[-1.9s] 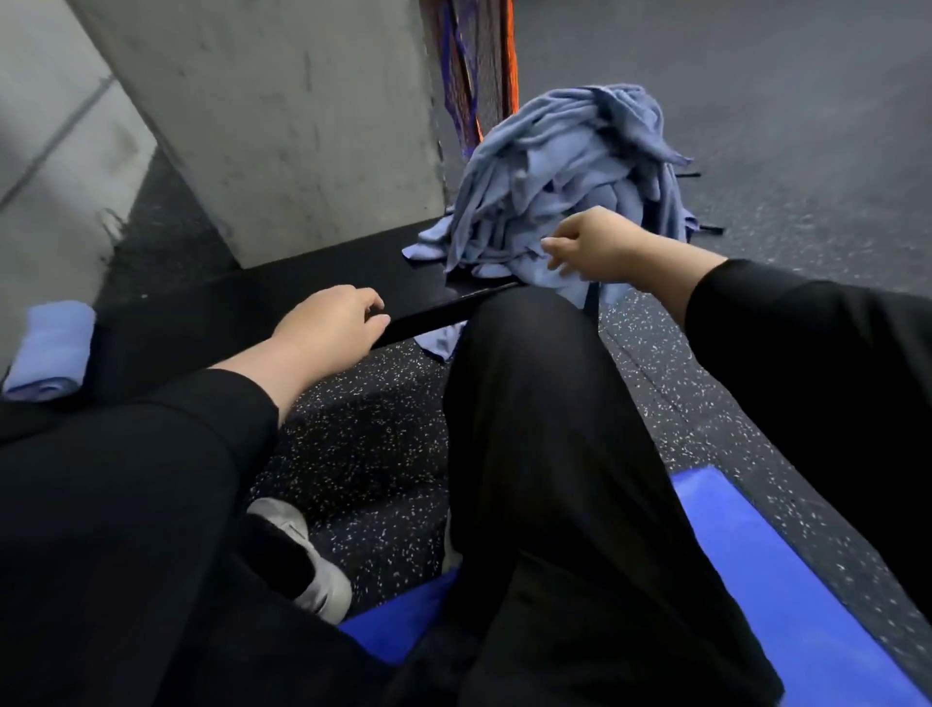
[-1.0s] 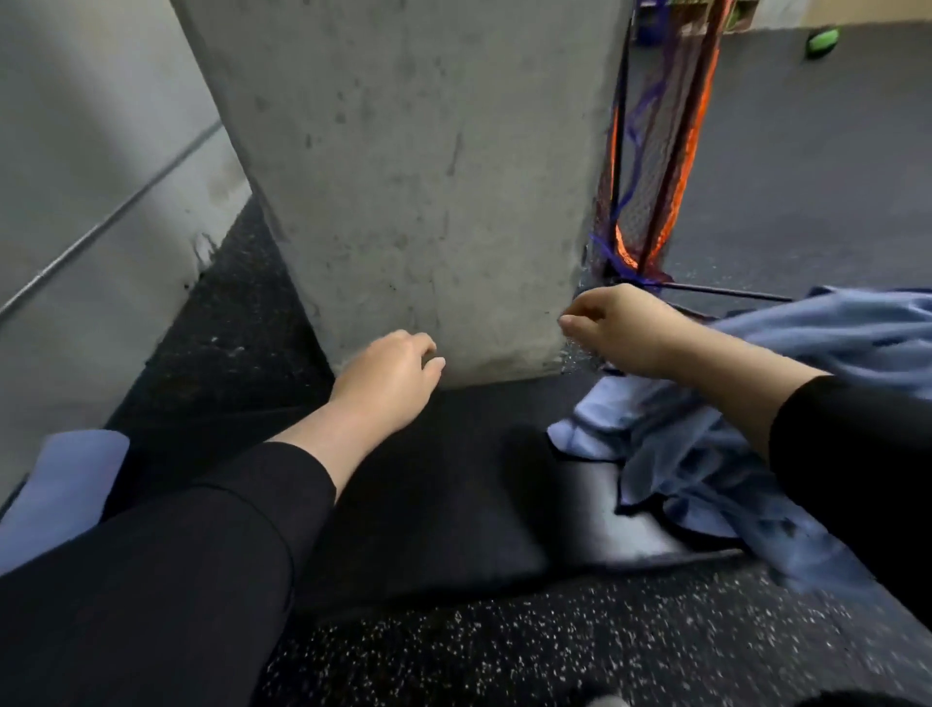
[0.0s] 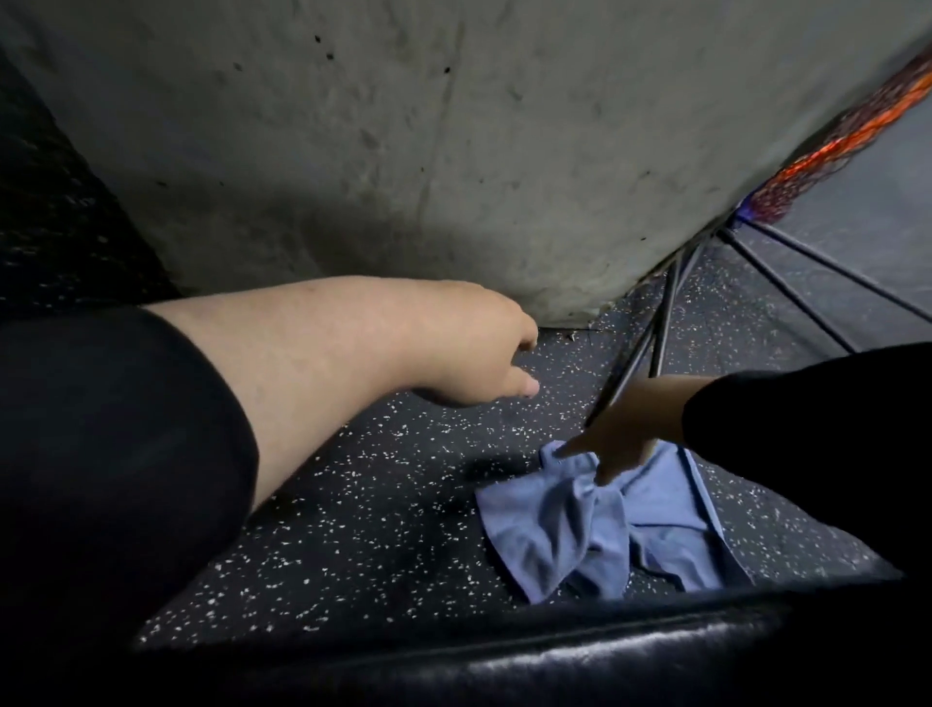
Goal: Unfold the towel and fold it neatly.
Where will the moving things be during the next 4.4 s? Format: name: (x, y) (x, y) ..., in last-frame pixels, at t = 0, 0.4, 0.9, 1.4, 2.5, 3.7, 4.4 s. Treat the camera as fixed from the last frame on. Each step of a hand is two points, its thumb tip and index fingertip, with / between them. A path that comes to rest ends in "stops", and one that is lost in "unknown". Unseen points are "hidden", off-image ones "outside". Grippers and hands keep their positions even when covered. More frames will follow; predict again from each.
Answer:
blue Yoga Fitness towel: (612, 525) (604, 529) (594, 478) (759, 280) hidden hidden hidden
left hand: (543, 375)/(532, 334) (525, 385)/(520, 343) (499, 372)/(491, 329) (681, 202)/(626, 204) unknown
right hand: (597, 483)/(568, 453) (589, 498)/(578, 491) (556, 368)/(564, 374) outside unknown

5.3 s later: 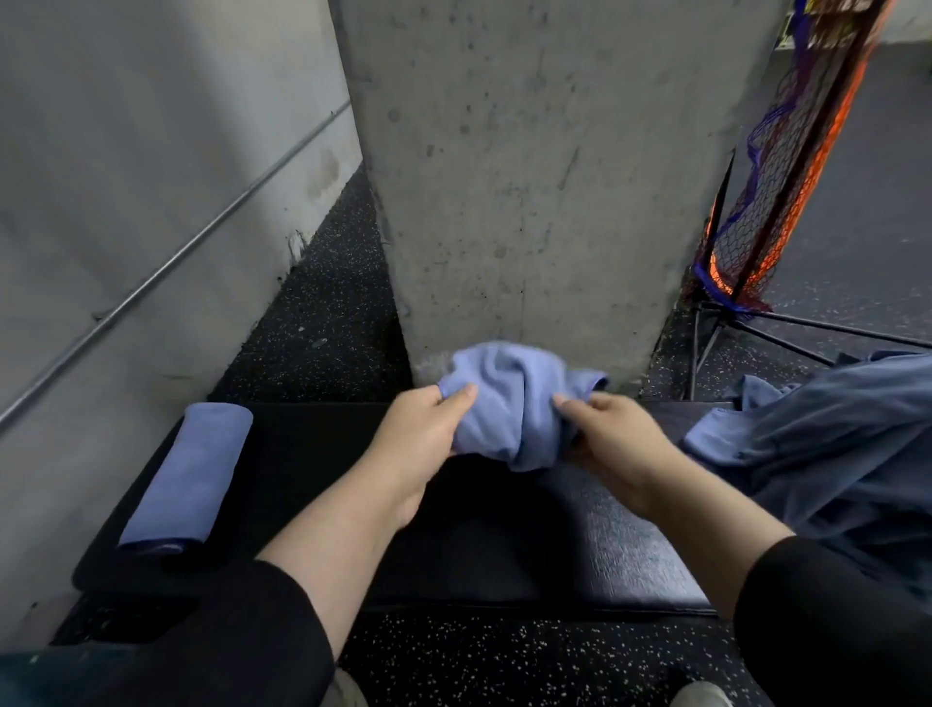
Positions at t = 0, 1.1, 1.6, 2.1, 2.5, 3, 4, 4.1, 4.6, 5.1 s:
blue Yoga Fitness towel: (513, 404) (518, 429) (511, 497) (516, 440) (512, 437) (514, 434) (523, 438) (519, 430) (506, 504) (513, 494)
left hand: (476, 382)/(489, 393) (456, 363)/(478, 383) (461, 446)/(476, 456) (442, 376)/(461, 391) (410, 367)/(429, 381) (435, 374)/(454, 377) (414, 377)/(430, 359) (403, 378)/(421, 360) (390, 486)/(385, 445) (412, 497)/(429, 465)
right hand: (551, 383)/(551, 424) (562, 375)/(546, 410) (567, 444)/(570, 468) (594, 358)/(561, 391) (599, 351)/(626, 362) (591, 387)/(571, 389) (611, 384)/(594, 352) (618, 376)/(604, 343) (613, 493)/(609, 475) (626, 494)/(631, 486)

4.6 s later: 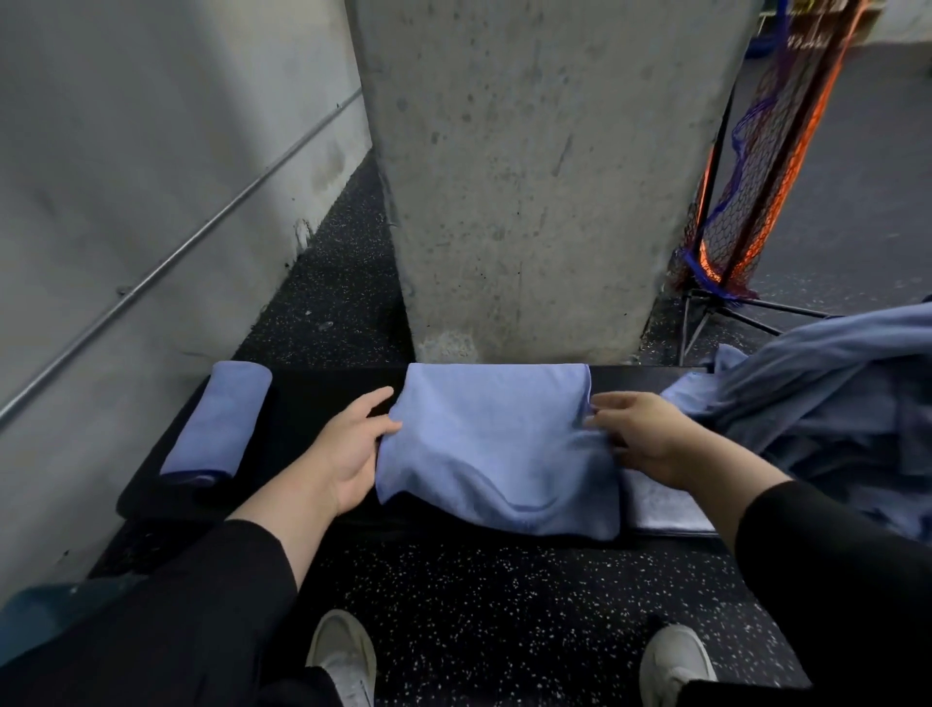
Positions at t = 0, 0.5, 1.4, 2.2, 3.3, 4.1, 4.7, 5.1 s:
blue Yoga Fitness towel: (499, 446) (506, 439) (502, 438) (498, 427) (499, 433) (505, 466) (511, 435) (509, 455)
left hand: (397, 428)/(393, 396) (417, 438)/(431, 411) (402, 509)/(408, 476) (413, 480)/(389, 480) (398, 377)/(409, 388) (405, 459)/(396, 482) (419, 372)/(419, 392) (415, 398)/(407, 416)
right hand: (593, 436)/(591, 424) (606, 441)/(611, 436) (613, 500)/(616, 493) (607, 458)/(632, 473) (600, 393)/(607, 416) (616, 469)/(634, 485) (589, 372)/(600, 393) (593, 400)/(600, 419)

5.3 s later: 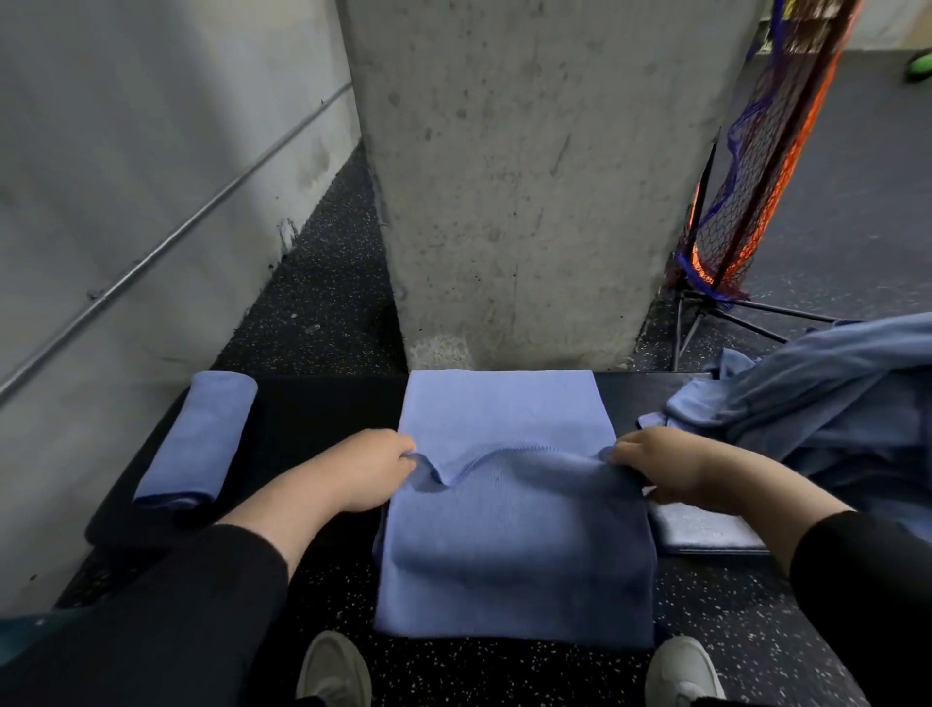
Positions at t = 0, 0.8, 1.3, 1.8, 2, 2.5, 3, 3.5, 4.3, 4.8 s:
blue Yoga Fitness towel: (513, 503) (502, 480) (509, 506) (507, 497) (507, 491) (508, 495) (505, 483) (517, 481) (570, 542) (495, 425)
left hand: (413, 452)/(396, 474) (405, 400)/(402, 417) (403, 441)/(388, 464) (400, 395)/(399, 414) (398, 393)/(397, 411) (425, 399)/(424, 373) (406, 387)/(398, 398) (313, 346)/(303, 347) (216, 281)/(208, 301) (342, 255)/(339, 240)
right hand: (611, 472)/(602, 440) (582, 392)/(588, 414) (597, 451)/(602, 466) (603, 395)/(605, 411) (605, 392)/(604, 404) (568, 411)/(578, 390) (594, 389)/(598, 378) (721, 327)/(728, 349) outside (625, 267)/(638, 256)

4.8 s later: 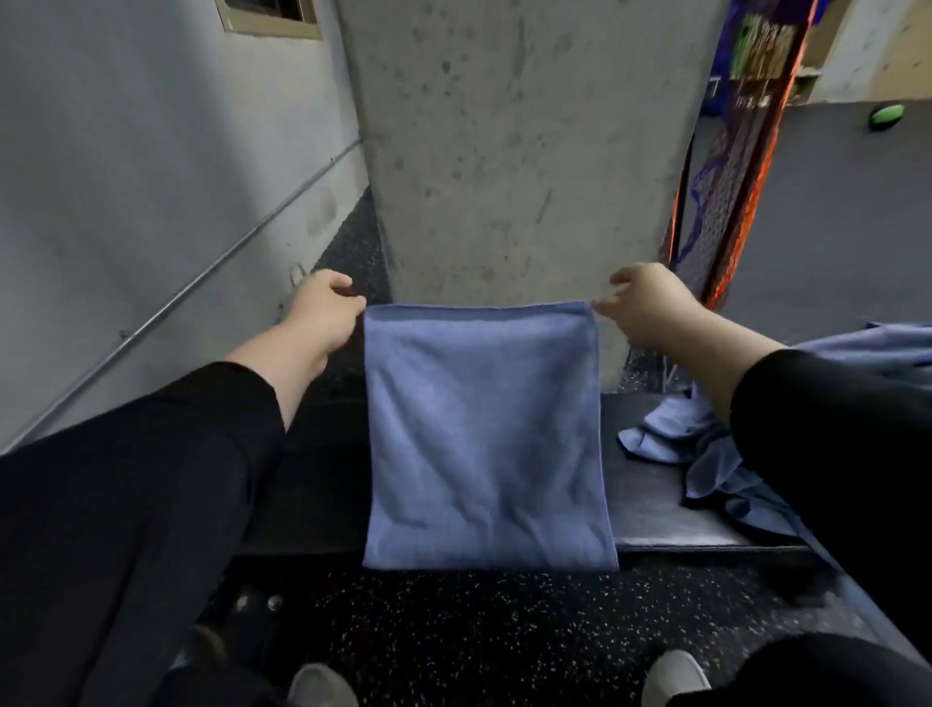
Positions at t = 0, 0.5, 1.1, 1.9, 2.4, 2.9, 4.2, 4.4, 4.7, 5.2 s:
blue Yoga Fitness towel: (488, 437) (491, 473) (486, 463) (484, 447) (485, 453) (495, 462) (501, 471) stops
left hand: (359, 297)/(356, 285) (463, 480)/(456, 438) (436, 487)/(428, 449) (434, 475)/(435, 481) (405, 469)/(392, 480) (394, 428)/(395, 437) (415, 407)/(410, 421) (420, 403)/(409, 404) (480, 437)/(479, 418) (480, 458)/(477, 418)
right hand: (591, 303)/(602, 294) (519, 494)/(525, 446) (532, 497)/(527, 491) (544, 512)/(548, 500) (585, 474)/(600, 486) (586, 438)/(602, 452) (584, 419)/(597, 441) (578, 421)/(598, 426) (526, 434)/(524, 416) (522, 461)/(518, 429)

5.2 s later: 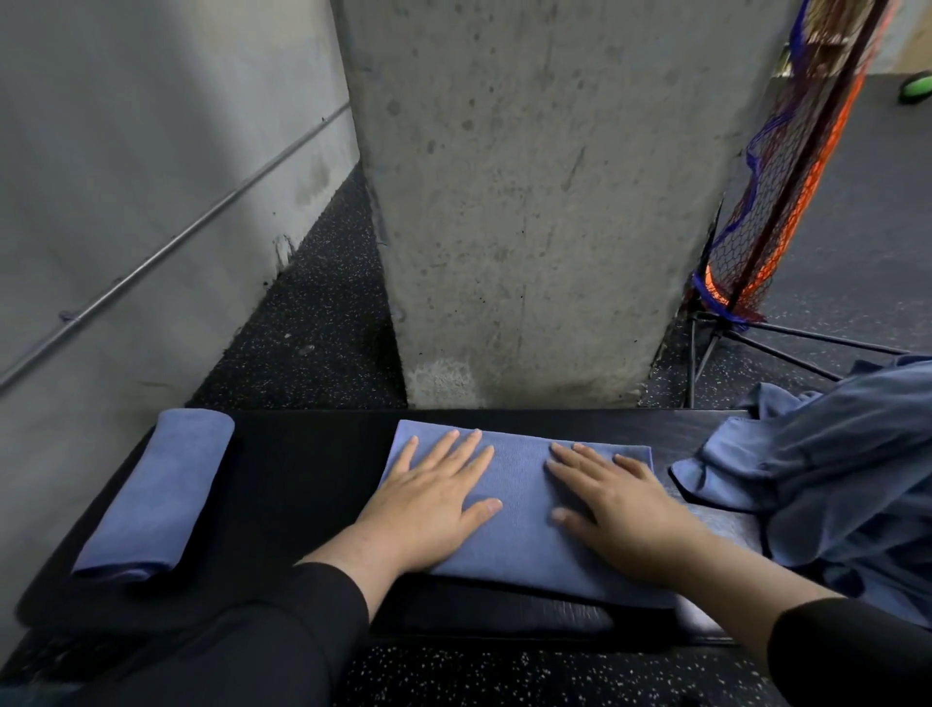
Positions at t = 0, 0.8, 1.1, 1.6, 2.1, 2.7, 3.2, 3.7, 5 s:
blue Yoga Fitness towel: (521, 510) (515, 507) (515, 514) (528, 503) (522, 505) (514, 482) (515, 572) (507, 526) (501, 523)
left hand: (495, 497)/(489, 439) (411, 467)/(438, 462) (486, 518)/(462, 460) (477, 480)/(476, 430) (508, 614)/(511, 531) (493, 543)/(492, 550) (454, 574)/(423, 583) (439, 474)/(423, 481) (476, 595)/(480, 529)
right hand: (552, 507)/(542, 454) (587, 507)/(591, 486) (589, 506)/(613, 515) (612, 548)/(607, 545) (605, 584)/(603, 569) (568, 578)/(561, 517) (578, 569)/(607, 572) (558, 467)/(579, 482) (560, 550)/(552, 542)

